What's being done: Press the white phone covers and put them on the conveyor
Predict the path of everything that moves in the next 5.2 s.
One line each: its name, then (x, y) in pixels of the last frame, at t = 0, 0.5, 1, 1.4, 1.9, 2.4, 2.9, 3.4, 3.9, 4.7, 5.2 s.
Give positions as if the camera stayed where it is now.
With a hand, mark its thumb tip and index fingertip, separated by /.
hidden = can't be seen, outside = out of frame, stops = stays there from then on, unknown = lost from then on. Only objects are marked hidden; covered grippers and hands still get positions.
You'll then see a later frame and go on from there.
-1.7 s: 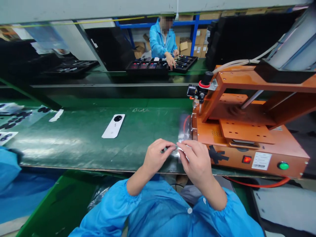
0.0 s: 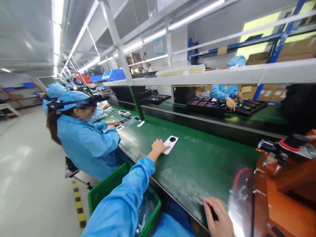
white phone cover: (170, 144) (170, 142) (191, 189) (203, 209) (205, 209) (205, 209) (204, 209) (204, 209) (204, 209) (204, 209) (217, 234)
left hand: (167, 143)/(163, 141) (167, 138)/(165, 137) (186, 192)/(190, 187) (198, 234)/(194, 201) outside/(198, 210) outside/(198, 210) outside/(198, 210) outside/(197, 209) outside/(198, 210) outside/(197, 210) outside/(208, 215)

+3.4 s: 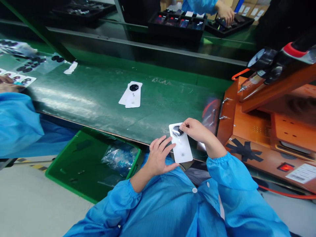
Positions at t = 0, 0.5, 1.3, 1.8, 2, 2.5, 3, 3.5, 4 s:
white phone cover: hidden hidden hidden (296, 143) (296, 143) (274, 153) (254, 163) (213, 183) (224, 169)
white phone cover: (181, 143) (180, 143) (181, 143) (191, 159) (250, 178) (291, 160) (309, 144) (283, 132) (275, 145)
left hand: (178, 164)/(175, 145) (178, 164)/(175, 145) (179, 164)/(175, 145) (182, 175)/(186, 150) (239, 149)/(241, 142) outside (288, 165)/(277, 167) (226, 184)/(218, 186) (227, 174)/(222, 178)
right hand: (180, 128)/(184, 133) (181, 127)/(183, 132) (185, 128)/(184, 126) (204, 174)/(197, 162) (267, 205)/(275, 194) (293, 185)/(305, 170) outside/(315, 145) (299, 152)/(285, 133) (312, 184)/outside

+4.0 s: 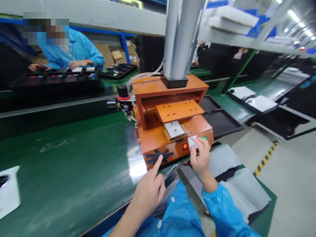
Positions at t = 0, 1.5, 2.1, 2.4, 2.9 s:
white phone cover: (167, 172) (228, 200) (227, 199) (228, 196) (225, 193)
left hand: (162, 180)/(162, 187) (164, 204)/(170, 200) (167, 209)/(173, 206) stops
right hand: (194, 145)/(192, 135) (229, 204)/(234, 195) (229, 203)/(233, 200) (233, 201)/(236, 197) (225, 194)/(226, 180)

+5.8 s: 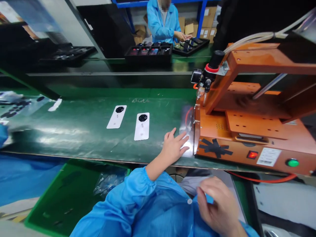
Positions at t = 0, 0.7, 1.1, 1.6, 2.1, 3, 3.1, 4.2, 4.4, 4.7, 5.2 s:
white phone cover: (142, 126) (142, 126) (142, 126) (142, 126) (142, 126) (154, 145) (155, 146) (156, 146) (156, 146) (156, 147) (165, 164)
clear plastic film sheet: (184, 135) (164, 136) (164, 133) (165, 134) (165, 133) hidden hidden hidden hidden hidden (173, 137)
left hand: (188, 147)/(189, 139) (154, 147)/(158, 144) (163, 148)/(164, 144) (165, 148)/(166, 144) (164, 147)/(168, 142) (160, 167)/(156, 150) (158, 165)/(154, 149) (157, 163)/(153, 149) (157, 163)/(153, 149) (158, 163)/(153, 150) (154, 170)/(167, 165)
right hand: (195, 189)/(194, 187) (177, 168)/(174, 166) (167, 147)/(164, 145) (169, 147)/(168, 147) (170, 149)/(169, 149) (156, 129)/(158, 133) (155, 129)/(157, 133) (151, 132)/(152, 136) (151, 132)/(152, 136) (151, 133)/(152, 133) (179, 176)/(168, 164)

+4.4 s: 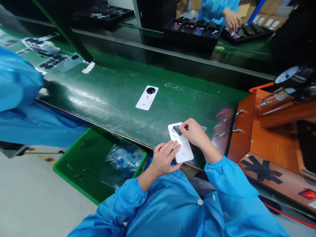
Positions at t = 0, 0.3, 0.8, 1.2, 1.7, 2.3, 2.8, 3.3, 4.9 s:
white phone cover: (307, 145) (307, 145) (307, 145) (310, 156) (313, 170) (228, 204) (237, 203) (240, 188) hidden
white phone cover: (181, 142) (181, 143) (207, 173) outside outside (313, 156) (315, 163) outside outside
left hand: (181, 161)/(181, 146) (182, 161)/(181, 146) (189, 174)/(213, 177) outside outside (244, 216)/(233, 217) (244, 213)/(239, 214) (236, 193)/(231, 197) (187, 159)/(193, 150)
right hand: (181, 127)/(181, 131) (182, 127)/(183, 128) (220, 192)/(211, 175) outside outside outside/(310, 155) outside/(312, 156) outside (257, 230)/(268, 228)

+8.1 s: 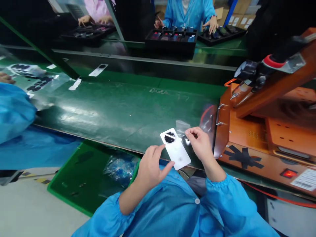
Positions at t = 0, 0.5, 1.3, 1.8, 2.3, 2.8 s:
white phone cover: (175, 149) (178, 149) (178, 148) (179, 149) (175, 151) (229, 192)
left hand: (175, 166)/(168, 146) (179, 172)/(178, 154) (179, 172)/(178, 154) (179, 172)/(178, 154) (177, 174)/(178, 158) (208, 155)/(212, 147)
right hand: (186, 132)/(185, 136) (177, 133)/(178, 137) (176, 134)/(176, 138) (175, 135)/(175, 137) (182, 172)/(175, 159) outside/(249, 219)

